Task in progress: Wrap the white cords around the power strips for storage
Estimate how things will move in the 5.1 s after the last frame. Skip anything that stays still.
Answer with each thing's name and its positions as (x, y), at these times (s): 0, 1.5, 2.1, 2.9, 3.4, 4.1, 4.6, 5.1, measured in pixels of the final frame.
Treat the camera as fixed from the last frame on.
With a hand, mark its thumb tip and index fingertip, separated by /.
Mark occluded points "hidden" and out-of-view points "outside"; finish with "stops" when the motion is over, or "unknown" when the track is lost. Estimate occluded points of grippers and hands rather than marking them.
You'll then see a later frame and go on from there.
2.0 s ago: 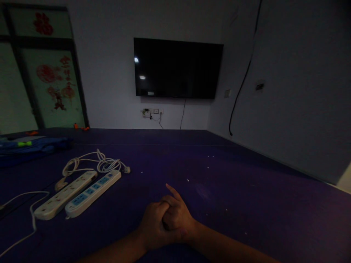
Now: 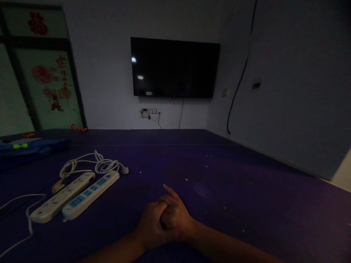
white power strip with blue sockets and cord: (91, 194) (91, 194) (91, 194) (90, 194) (96, 191) (141, 190) (128, 200) (127, 195)
left hand: (185, 236)/(171, 220) (184, 234)/(169, 221) (184, 234)/(170, 219) (127, 175)/(117, 168) (121, 174)/(115, 170) (164, 201)/(167, 178) (153, 209)/(157, 187) (149, 204)/(153, 186)
right hand: (154, 216)/(158, 220) (154, 220)/(160, 222) (154, 220)/(159, 221) (187, 173)/(190, 181) (184, 175)/(188, 184) (188, 173)/(184, 169) (187, 174)/(182, 172) (181, 190)/(177, 188)

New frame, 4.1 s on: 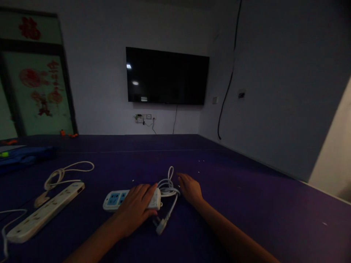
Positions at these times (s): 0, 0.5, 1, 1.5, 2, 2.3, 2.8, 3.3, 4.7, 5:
white power strip with blue sockets and cord: (132, 199) (119, 211) (118, 206) (115, 198) (112, 201) stops
left hand: (156, 210)/(158, 186) (145, 220)/(149, 196) (141, 214)/(145, 194) (150, 202)/(151, 197) (155, 213)/(160, 209) (150, 215)/(160, 208) (150, 213)/(165, 202) (150, 203)/(153, 193) (157, 218)/(162, 216) (155, 215)/(160, 217)
right hand: (180, 179)/(176, 176) (178, 181)/(174, 179) (173, 198)/(169, 196) (165, 207)/(164, 200) (178, 190)/(178, 191) (180, 187)/(179, 178) (185, 180)/(183, 182) (181, 187)/(182, 174) (171, 206)/(165, 201) (173, 204)/(164, 193)

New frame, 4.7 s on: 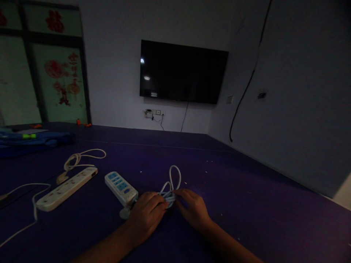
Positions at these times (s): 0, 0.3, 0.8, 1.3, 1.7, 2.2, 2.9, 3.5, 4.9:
left hand: (165, 208)/(170, 207) (163, 206)/(167, 208) (163, 205)/(166, 206) (167, 210)/(171, 205) (166, 207)/(170, 207) (166, 208)/(168, 211) (166, 211)/(167, 212) (163, 210)/(166, 215) (165, 213)/(169, 210)
right hand: (178, 200)/(172, 194) (180, 198)/(172, 186) (181, 194)/(173, 184) (181, 198)/(172, 184) (179, 199)/(171, 187) (180, 198)/(172, 184) (180, 198)/(173, 184) (180, 197)/(173, 181) (181, 198)/(174, 180)

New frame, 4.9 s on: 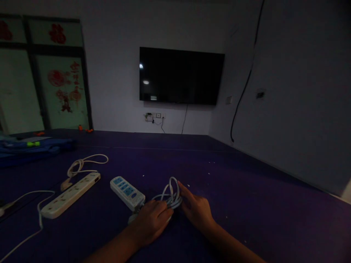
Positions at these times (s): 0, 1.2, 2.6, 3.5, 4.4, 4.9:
left hand: (169, 216)/(173, 213) (169, 222)/(173, 221) (151, 203)/(150, 202) (149, 185)/(141, 172) (142, 184)/(144, 183) (152, 191)/(154, 189)
right hand: (184, 201)/(176, 183) (189, 200)/(177, 188) (189, 199)/(177, 190) (176, 210)/(172, 197) (189, 189)/(184, 184) (200, 183)/(192, 179)

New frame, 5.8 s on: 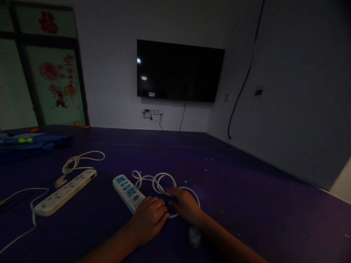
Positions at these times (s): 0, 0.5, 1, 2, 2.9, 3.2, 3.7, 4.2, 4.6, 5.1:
left hand: (168, 215)/(168, 216) (160, 202)/(167, 195) (160, 204)/(167, 194) (155, 193)/(158, 181) (154, 198)/(166, 187) (157, 202)/(168, 191) (155, 192)/(161, 183) (146, 186)/(149, 183) (154, 195)/(157, 184) (156, 200)/(164, 189)
right hand: (171, 204)/(164, 193) (171, 197)/(165, 196) (170, 198)/(163, 199) (169, 195)/(169, 202) (166, 203)/(164, 198) (170, 197)/(165, 203) (180, 183)/(179, 197) (195, 181)/(195, 191) (193, 182)/(191, 191) (181, 196)/(178, 201)

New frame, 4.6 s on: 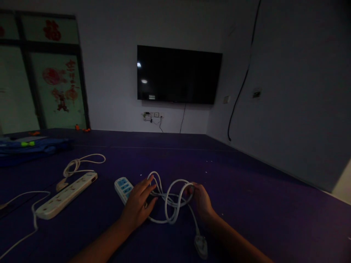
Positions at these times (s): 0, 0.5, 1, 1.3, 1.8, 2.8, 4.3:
white power strip with blue sockets and cord: (127, 193) (127, 193) (127, 193) (127, 193) (127, 193) (112, 197) (115, 198)
left hand: (154, 197)/(157, 186) (156, 202)/(164, 191) (158, 205)/(163, 188) (158, 204)/(163, 187) (158, 205)/(162, 194) (150, 193)/(148, 198) (151, 200)/(153, 201)
right hand: (193, 184)/(191, 193) (181, 198)/(178, 203) (182, 192)/(177, 191) (185, 204)/(177, 197) (190, 190)/(182, 184) (239, 181)/(236, 176) (205, 179)/(206, 182)

